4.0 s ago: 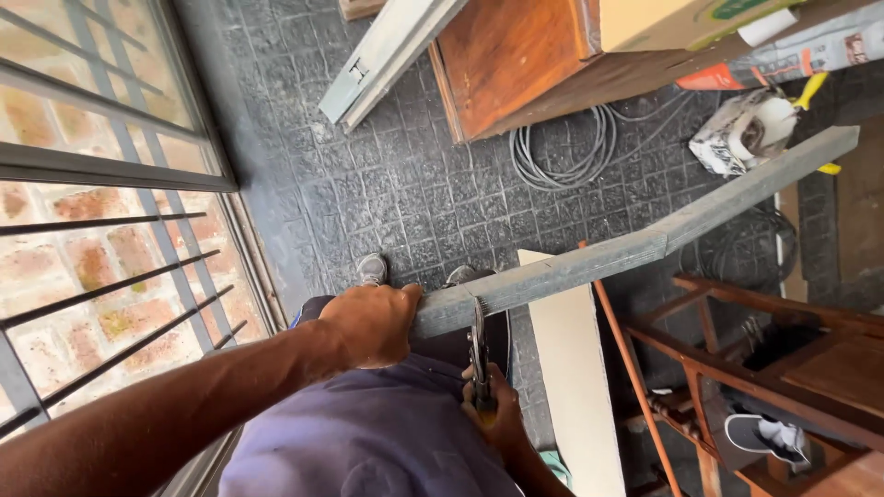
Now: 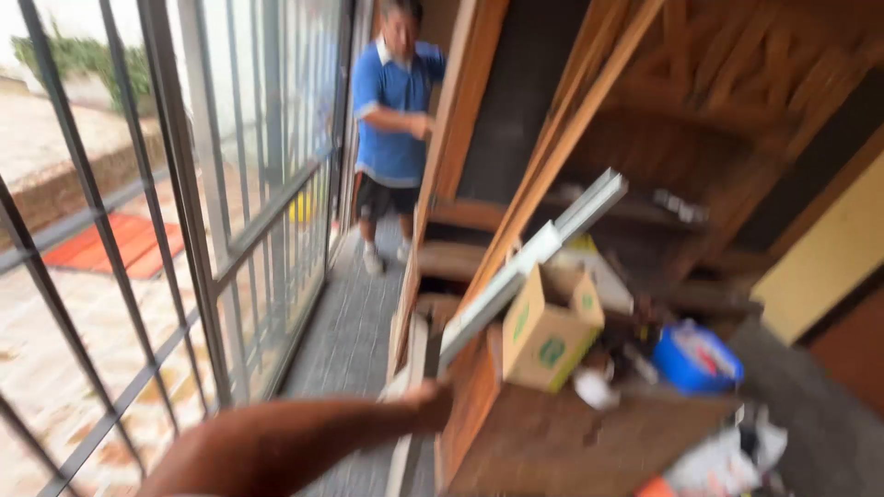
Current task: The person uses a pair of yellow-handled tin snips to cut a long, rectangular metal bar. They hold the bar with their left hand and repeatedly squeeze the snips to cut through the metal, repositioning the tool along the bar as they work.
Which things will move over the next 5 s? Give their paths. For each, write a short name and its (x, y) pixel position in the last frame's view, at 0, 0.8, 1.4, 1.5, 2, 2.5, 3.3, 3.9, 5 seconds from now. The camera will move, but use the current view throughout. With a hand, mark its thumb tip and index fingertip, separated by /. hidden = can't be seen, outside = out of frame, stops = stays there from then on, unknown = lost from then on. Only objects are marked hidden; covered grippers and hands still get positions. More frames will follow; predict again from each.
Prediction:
long gray metal bar: (417, 380) (518, 429) (505, 422) (481, 436) (545, 454) outside outside (426, 447) outside
yellow-handled tin snips: hidden outside (571, 447) (567, 454) (576, 441) outside outside outside outside
left hand: (450, 228)/(449, 238) (536, 376)/(521, 389) (563, 382)/(591, 400) (535, 387)/(582, 422) outside/(545, 495) outside/(551, 475) outside (494, 479)/outside (448, 496)/(448, 496)

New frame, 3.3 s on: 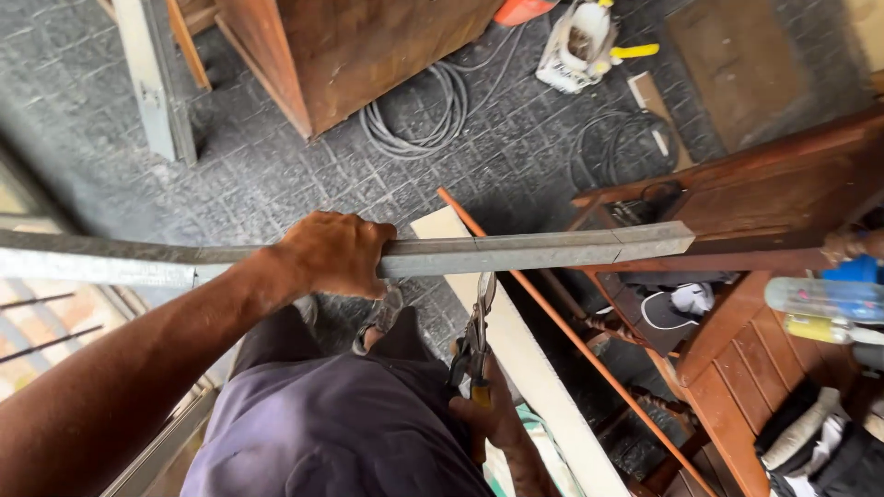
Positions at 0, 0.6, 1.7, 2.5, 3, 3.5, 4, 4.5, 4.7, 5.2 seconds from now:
long gray metal bar: (401, 258) (219, 216) (329, 223) (333, 236) (344, 245) (346, 260) (331, 256) stops
yellow-handled tin snips: (474, 348) (432, 332) (399, 314) (403, 308) (412, 321) (419, 327) (405, 313) (408, 308) (406, 306) (400, 308)
left hand: (380, 290)/(379, 257) (338, 210)/(325, 233) (300, 238)/(302, 227) (298, 241)/(310, 238) (296, 250)/(377, 214) (304, 258)/(380, 228) (291, 261)/(361, 225) (295, 275)/(361, 228) (288, 294)/(358, 226) (293, 293)/(352, 229)
right hand: (450, 401)/(463, 341) (402, 389)/(431, 326) (375, 379)/(407, 300) (378, 348)/(415, 308) (400, 374)/(406, 364) (415, 388)/(408, 353) (401, 366)/(413, 313) (405, 367)/(408, 307) (404, 367)/(401, 311) (398, 362)/(404, 309)

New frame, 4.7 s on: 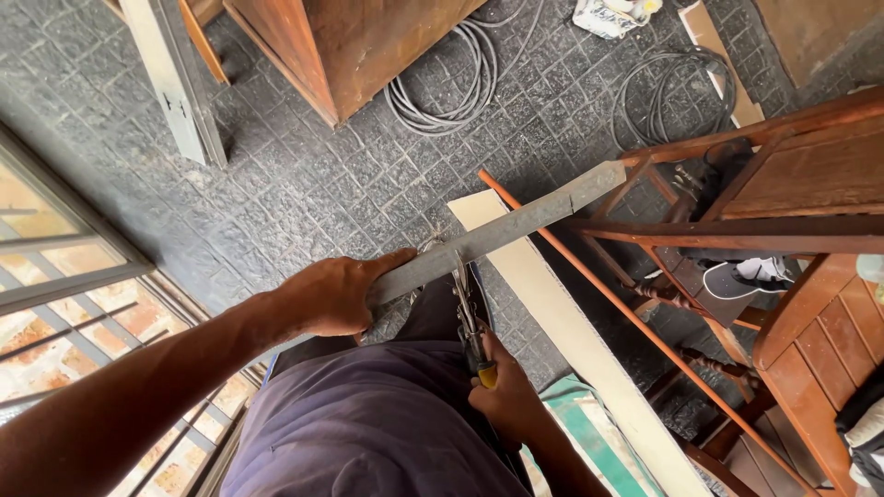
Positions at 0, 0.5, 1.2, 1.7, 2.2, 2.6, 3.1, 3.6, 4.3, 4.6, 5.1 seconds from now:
long gray metal bar: (391, 284) (385, 282) (367, 282) (363, 281) (362, 287) (370, 288) (385, 300) (365, 300) (380, 306) (375, 309) (384, 310)
yellow-handled tin snips: (470, 324) (461, 323) (454, 322) (454, 321) (447, 323) (447, 319) (461, 330) (444, 322) (465, 336) (465, 351) (470, 345)
left hand: (354, 334)/(414, 249) (357, 330)/(407, 251) (330, 299)/(390, 245) (323, 303)/(389, 246) (343, 321)/(384, 250) (346, 313)/(389, 251) (344, 321)/(403, 255) (349, 325)/(388, 254) (339, 301)/(403, 256) (326, 305)/(396, 264) (340, 321)/(409, 264)
right hand: (475, 392)/(463, 328) (467, 383)/(464, 322) (459, 378)/(457, 313) (456, 370)/(458, 309) (449, 371)/(452, 313) (446, 365)/(441, 324) (453, 368)/(456, 323) (434, 359)/(431, 327) (457, 382)/(452, 331) (470, 411)/(472, 338) (473, 408)/(473, 337)

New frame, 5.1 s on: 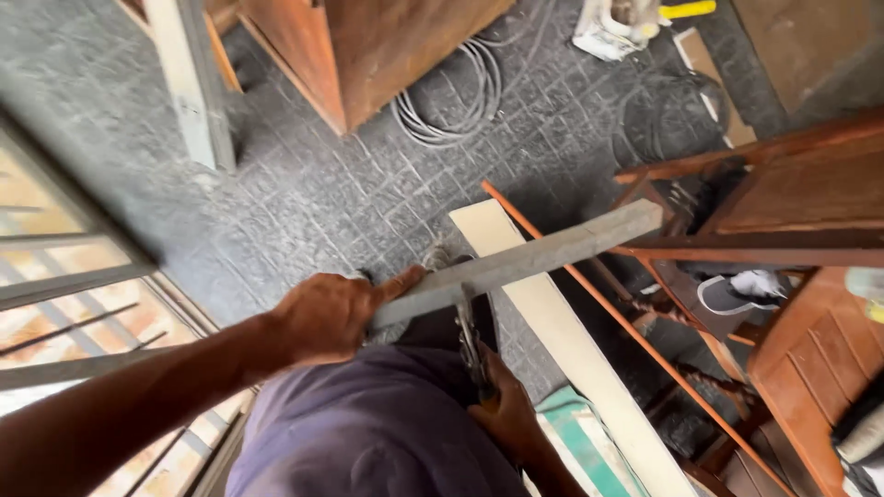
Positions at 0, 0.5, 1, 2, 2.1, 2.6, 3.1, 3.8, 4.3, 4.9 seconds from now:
long gray metal bar: (392, 309) (378, 305) (374, 315) (391, 315) (392, 319) (391, 315) (390, 309) stops
left hand: (350, 319)/(417, 266) (348, 305)/(410, 261) (336, 316)/(403, 270) (348, 335)/(414, 270) (337, 329)/(414, 267) (345, 316)/(421, 267) (345, 321)/(419, 263) (332, 309)/(404, 259) (345, 308)/(418, 260) (340, 317)/(400, 260)
right hand: (475, 410)/(475, 340) (469, 422)/(468, 344) (461, 415)/(461, 341) (469, 413)/(467, 341) (467, 411)/(468, 339) (451, 402)/(461, 340) (447, 388)/(451, 347) (467, 413)/(462, 384) (467, 399)/(474, 347) (463, 395)/(459, 357)

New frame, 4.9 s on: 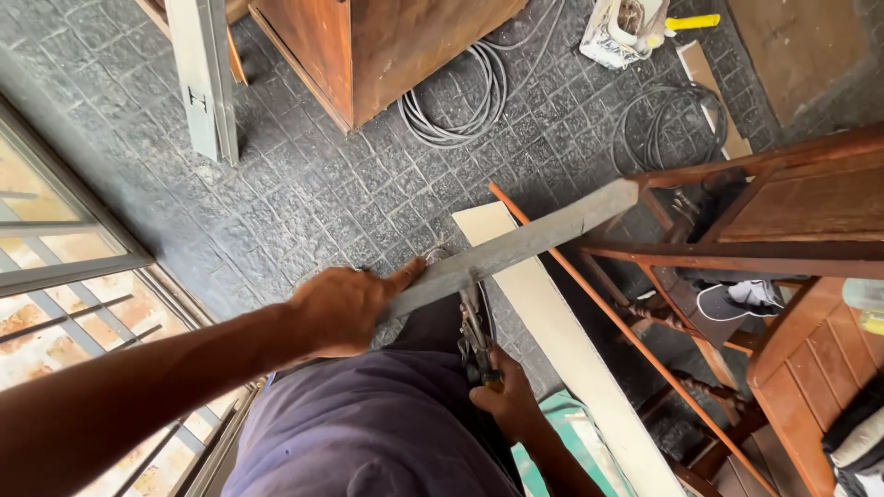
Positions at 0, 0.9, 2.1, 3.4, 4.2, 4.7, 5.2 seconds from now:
long gray metal bar: (403, 300) (401, 296) (416, 286) (474, 248) (428, 210) (470, 196) (537, 220)
yellow-handled tin snips: (477, 338) (464, 332) (508, 333) (512, 286) (494, 275) (543, 247) (590, 268)
left hand: (359, 308)/(420, 253) (371, 334)/(419, 254) (376, 312)/(454, 250) (487, 296)/(470, 267) (392, 245)/(429, 236) (435, 240)/(467, 220) (514, 255)/(526, 223)
right hand: (474, 390)/(470, 353) (460, 383)/(452, 342) (491, 364)/(494, 352) (509, 328)/(517, 321) (478, 309)/(485, 315) (523, 255)/(529, 260) (583, 313)/(579, 265)

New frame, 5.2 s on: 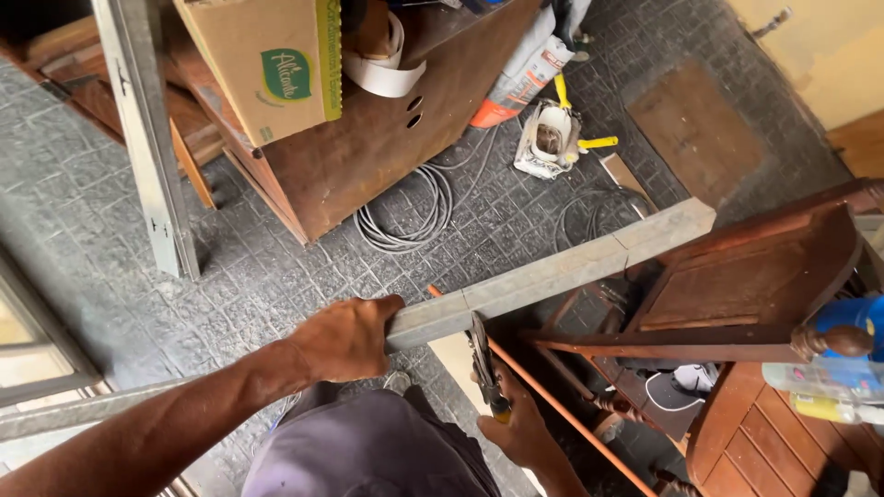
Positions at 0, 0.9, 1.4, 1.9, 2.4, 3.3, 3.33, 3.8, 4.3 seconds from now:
long gray metal bar: (403, 329) (443, 385) (416, 373) (381, 336) (375, 363) (337, 381) (338, 380) (355, 382) (320, 383)
yellow-handled tin snips: (485, 367) (506, 410) (492, 424) (496, 367) (466, 386) (507, 364) (506, 363) (476, 355) (454, 442)
left hand: (380, 362)/(395, 331) (420, 437)/(439, 397) (387, 422)/(415, 383) (379, 378)/(398, 346) (362, 414)/(406, 316) (297, 423)/(354, 363) (316, 439)/(352, 362) (342, 429)/(356, 393) (296, 422)/(319, 391)
right hand: (479, 414)/(476, 365) (496, 450)/(493, 442) (486, 481)/(481, 415) (492, 447)/(459, 361) (446, 473)/(424, 370) (508, 417)/(489, 350) (506, 414)/(483, 347) (476, 400)/(452, 334) outside/(443, 451)

